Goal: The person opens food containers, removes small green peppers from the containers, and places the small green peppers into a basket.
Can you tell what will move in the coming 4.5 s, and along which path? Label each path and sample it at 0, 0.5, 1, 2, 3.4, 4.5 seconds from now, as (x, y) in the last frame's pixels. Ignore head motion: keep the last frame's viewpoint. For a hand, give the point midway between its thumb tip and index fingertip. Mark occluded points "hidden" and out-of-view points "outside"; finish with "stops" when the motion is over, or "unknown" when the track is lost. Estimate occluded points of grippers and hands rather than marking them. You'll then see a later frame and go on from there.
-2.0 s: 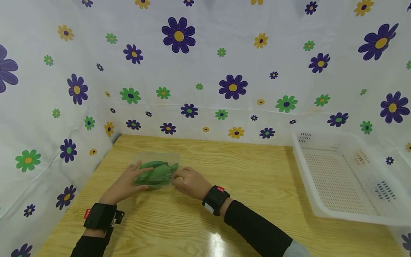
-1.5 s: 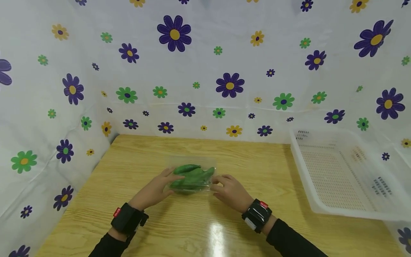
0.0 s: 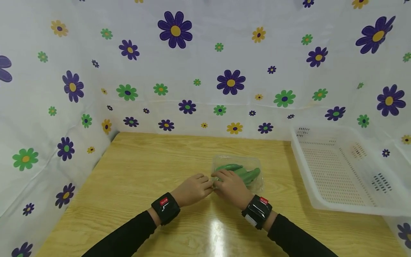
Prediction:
left hand: (205, 184) (206, 183) (208, 185) (207, 187) (213, 186) (219, 181)
right hand: (206, 184) (206, 182) (205, 182) (207, 185) (236, 182) (246, 179)

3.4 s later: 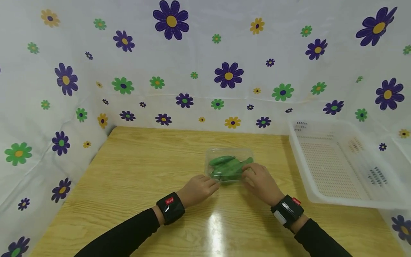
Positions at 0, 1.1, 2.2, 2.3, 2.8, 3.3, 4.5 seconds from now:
clear plastic clamshell container: (229, 167) (228, 164) (229, 165) (229, 165) (228, 166) (228, 165) (226, 179)
small green pepper: (222, 159) (221, 156) (222, 158) (221, 157) (220, 158) (220, 158) (217, 171)
left hand: (210, 181) (216, 176) (215, 176) (215, 177) (214, 176) (214, 176) (203, 191)
right hand: (233, 177) (243, 174) (244, 173) (244, 172) (244, 162) (241, 155) (234, 193)

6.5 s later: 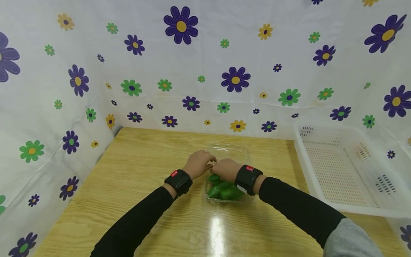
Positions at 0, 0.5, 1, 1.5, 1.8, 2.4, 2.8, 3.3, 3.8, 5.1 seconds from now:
small green pepper: (215, 177) (217, 172) (247, 150) (316, 130) (319, 136) (311, 146) (310, 149) (310, 151) (311, 153) (316, 154)
right hand: (211, 174) (211, 169) (239, 149) (302, 132) (307, 137) (299, 147) (298, 148) (298, 150) (299, 151) (219, 171)

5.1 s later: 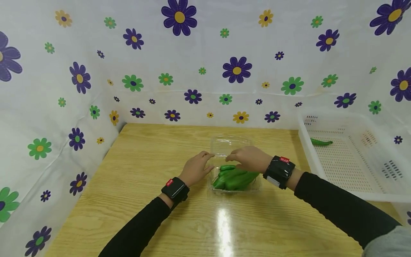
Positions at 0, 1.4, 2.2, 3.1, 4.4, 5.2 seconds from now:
right hand: (223, 163) (224, 170) (226, 169) (225, 168) (215, 167) (212, 167)

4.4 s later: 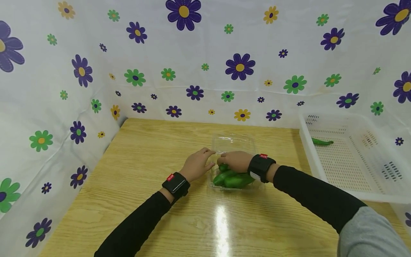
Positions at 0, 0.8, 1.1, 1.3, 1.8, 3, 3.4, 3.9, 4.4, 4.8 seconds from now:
small green pepper: (224, 167) (222, 166) (227, 164) (235, 159) (295, 121) (324, 141) (319, 145) (318, 146) stops
right hand: (216, 164) (213, 164) (219, 162) (226, 159) (280, 124) (311, 142) (306, 147) (305, 148) (304, 148) (307, 145)

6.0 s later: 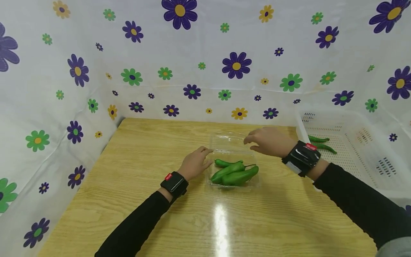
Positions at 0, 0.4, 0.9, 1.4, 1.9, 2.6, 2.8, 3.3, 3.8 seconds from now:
small green pepper: (224, 164) (224, 164) (224, 164) (224, 164) (217, 169) (218, 168) (219, 168) (220, 170) (221, 164)
right hand: (239, 147) (220, 162) (217, 166) (215, 165) (213, 166) (214, 165) (214, 165) (215, 167) (215, 162)

